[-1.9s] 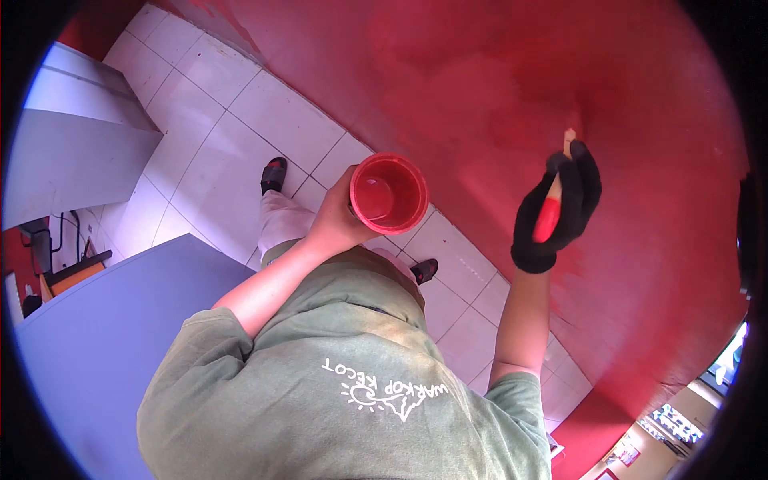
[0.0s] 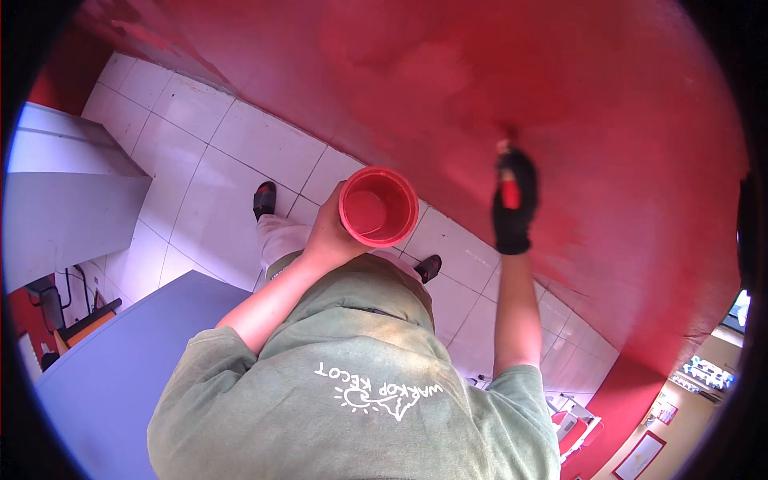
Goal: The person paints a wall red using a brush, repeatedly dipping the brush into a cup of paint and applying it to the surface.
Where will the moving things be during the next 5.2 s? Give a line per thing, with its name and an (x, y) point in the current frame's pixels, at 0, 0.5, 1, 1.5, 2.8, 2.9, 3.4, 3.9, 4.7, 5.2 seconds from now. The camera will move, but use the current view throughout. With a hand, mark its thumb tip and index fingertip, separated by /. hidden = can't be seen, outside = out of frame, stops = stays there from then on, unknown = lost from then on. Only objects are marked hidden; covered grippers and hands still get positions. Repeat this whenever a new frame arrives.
red plastic paint cup: hidden (384, 209) (379, 208) (365, 202) hidden hidden (368, 195) (377, 191) stops
wooden paintbrush with red tip: (506, 166) (449, 181) (497, 143) (592, 150) (402, 180) (400, 181) (445, 173) (451, 185) (433, 180) (447, 186)
right hand: (500, 175)/(499, 160) (448, 186)/(445, 173) (489, 156)/(482, 142) (566, 140)/(569, 127) (381, 187)/(391, 178) (379, 187)/(390, 178) (455, 160)/(454, 152) (461, 173)/(461, 167) (418, 176)/(426, 168) (472, 174)/(459, 176)

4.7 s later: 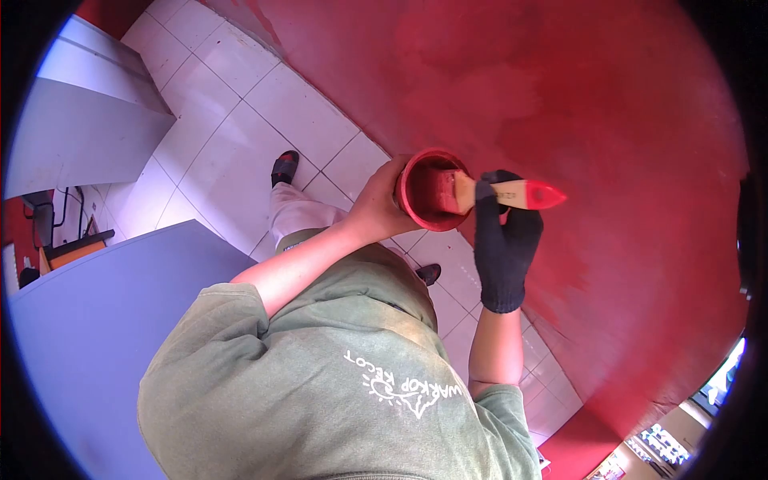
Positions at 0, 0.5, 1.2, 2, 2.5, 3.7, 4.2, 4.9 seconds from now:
red plastic paint cup: (432, 190) (429, 188) (416, 172) (385, 163) (364, 162) (347, 152) (325, 152) (322, 152)
wooden paintbrush with red tip: (492, 193) (496, 203) (526, 164) (493, 133) (474, 133) (477, 103) (443, 100) (542, 94)
left hand: (441, 223)/(431, 161) (441, 222)/(429, 161) (425, 204)/(409, 150) (399, 192)/(378, 143) (381, 187)/(356, 143) (366, 176)/(335, 133) (347, 173)/(313, 136) unknown
right hand: (481, 186)/(486, 181) (522, 198)/(507, 196) (537, 175)/(541, 166) (471, 150)/(468, 132) (467, 141)/(464, 132) (463, 111)/(458, 101) (433, 112)/(428, 97) (533, 86)/(526, 72)

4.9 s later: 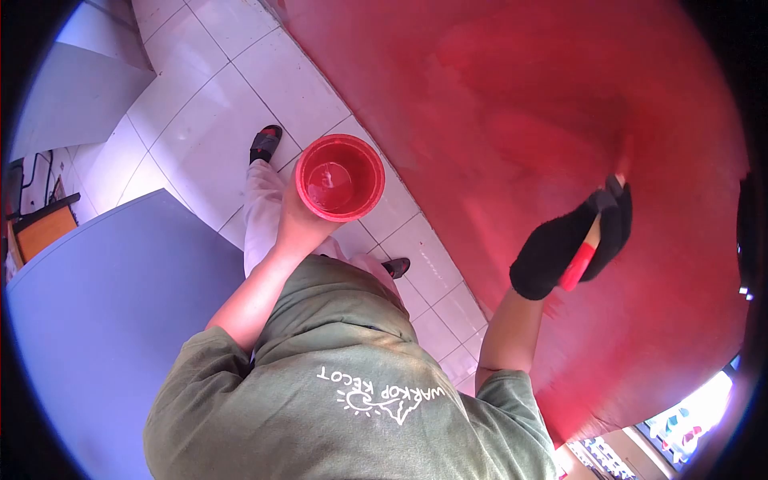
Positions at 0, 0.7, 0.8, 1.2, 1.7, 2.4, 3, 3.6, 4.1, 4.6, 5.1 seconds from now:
red plastic paint cup: (325, 177) (322, 179) (325, 178) (336, 180) (348, 182) (356, 230) (366, 242) (376, 254) (389, 246) (387, 243) (386, 238)
wooden paintbrush with red tip: (601, 210) (456, 128) (492, 130) (494, 119) (481, 144) (550, 222) (626, 358) (534, 247) (536, 251) (513, 228) (552, 225)
right hand: (594, 193)/(597, 181) (441, 139)/(440, 125) (470, 134)/(473, 121) (487, 126)/(490, 112) (462, 157)/(462, 139) (517, 233)/(529, 216) (617, 337)/(631, 346) (512, 252)/(524, 240) (525, 254)/(535, 242) (499, 235)/(507, 221) (547, 230)/(556, 218)

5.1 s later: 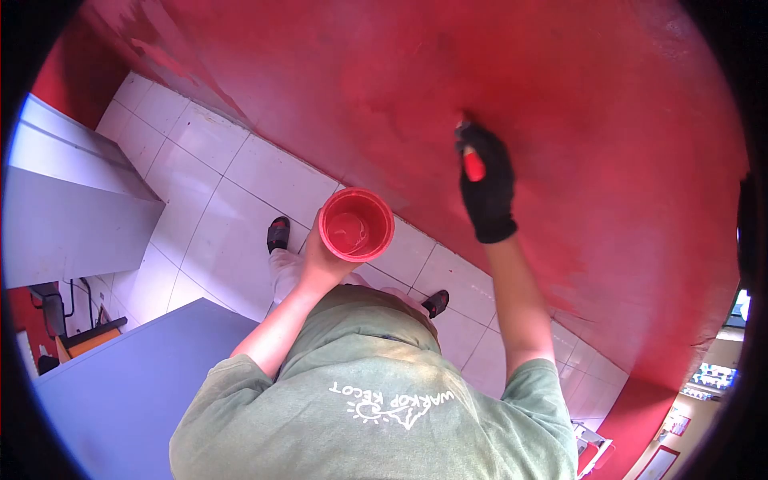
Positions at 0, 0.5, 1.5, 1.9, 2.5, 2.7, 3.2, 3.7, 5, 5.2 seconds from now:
red plastic paint cup: (355, 226) (354, 228) (348, 232) (376, 242) (400, 245) (424, 259) (423, 260) (419, 259) (412, 249) (418, 249)
wooden paintbrush with red tip: (467, 142) (436, 151) (430, 216) (469, 259) (519, 280) (545, 294) (474, 269) (461, 256) (476, 263) (477, 266)
left hand: (376, 253)/(348, 203) (376, 255)/(347, 206) (370, 265)/(354, 223) (391, 277)/(383, 235) (408, 279)/(405, 235) (433, 289)/(432, 238) (434, 291)/(429, 232) (430, 292)/(425, 230) (426, 280)/(421, 228) (430, 279)/(429, 230)
right hand: (469, 149)/(464, 134) (427, 172)/(419, 154) (422, 227)/(421, 215) (462, 262)/(473, 253) (514, 276)/(519, 271) (551, 290)/(553, 286) (461, 262)/(467, 257) (450, 251)/(454, 248) (509, 261)/(491, 257) (518, 266)/(502, 260)

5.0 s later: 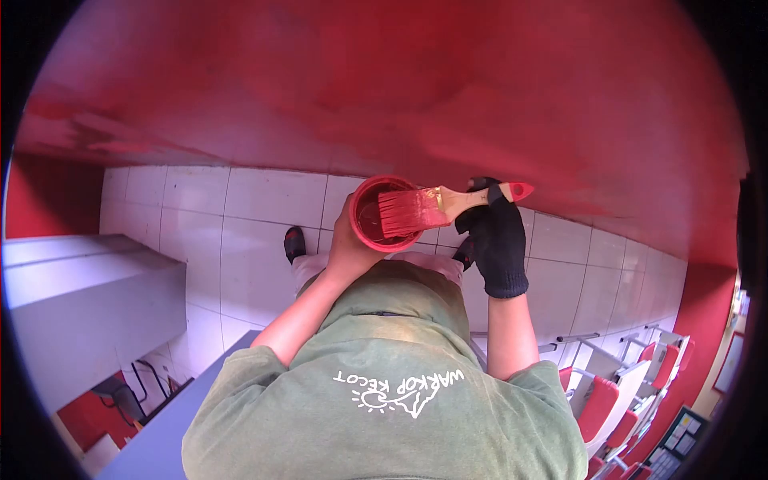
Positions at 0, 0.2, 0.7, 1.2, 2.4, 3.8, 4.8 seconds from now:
red plastic paint cup: (382, 215) (385, 213) (391, 202) (378, 199) (363, 209) stops
wooden paintbrush with red tip: (452, 204) (457, 207) (470, 195) (457, 158) (465, 131) (424, 141) (453, 159)
left hand: (410, 242)/(382, 190) (412, 239)/(389, 189) (418, 229)/(395, 174) (404, 225)/(376, 175) (390, 233)/(362, 190) (387, 230)/(355, 185) (390, 229)/(358, 183)
right hand: (488, 188)/(468, 191) (503, 191)/(485, 189) (490, 197)/(480, 187) (460, 168)/(459, 157) (459, 148)/(455, 130) (425, 154)/(418, 143) (449, 170)/(447, 160)

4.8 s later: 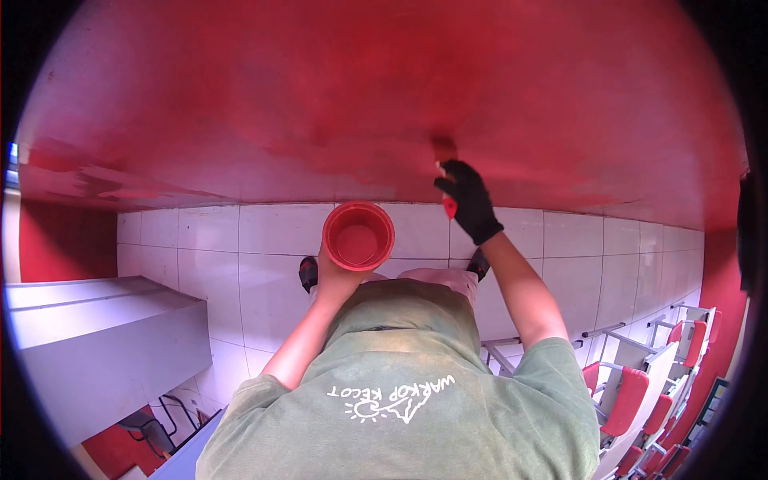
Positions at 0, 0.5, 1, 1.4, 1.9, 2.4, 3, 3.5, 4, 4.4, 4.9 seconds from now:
wooden paintbrush with red tip: (445, 178) (480, 149) (449, 184) (501, 142) (450, 188) (495, 144) (429, 187) (436, 171) (537, 80) (433, 163) (454, 127)
right hand: (443, 189)/(439, 180) (466, 166)/(473, 144) (445, 197)/(444, 184) (488, 165)/(486, 152) (448, 198)/(448, 186) (482, 165)/(478, 152) (426, 200)/(422, 187) (439, 185)/(430, 174) (523, 94)/(525, 69) (440, 179)/(428, 167) (442, 145)/(438, 129)

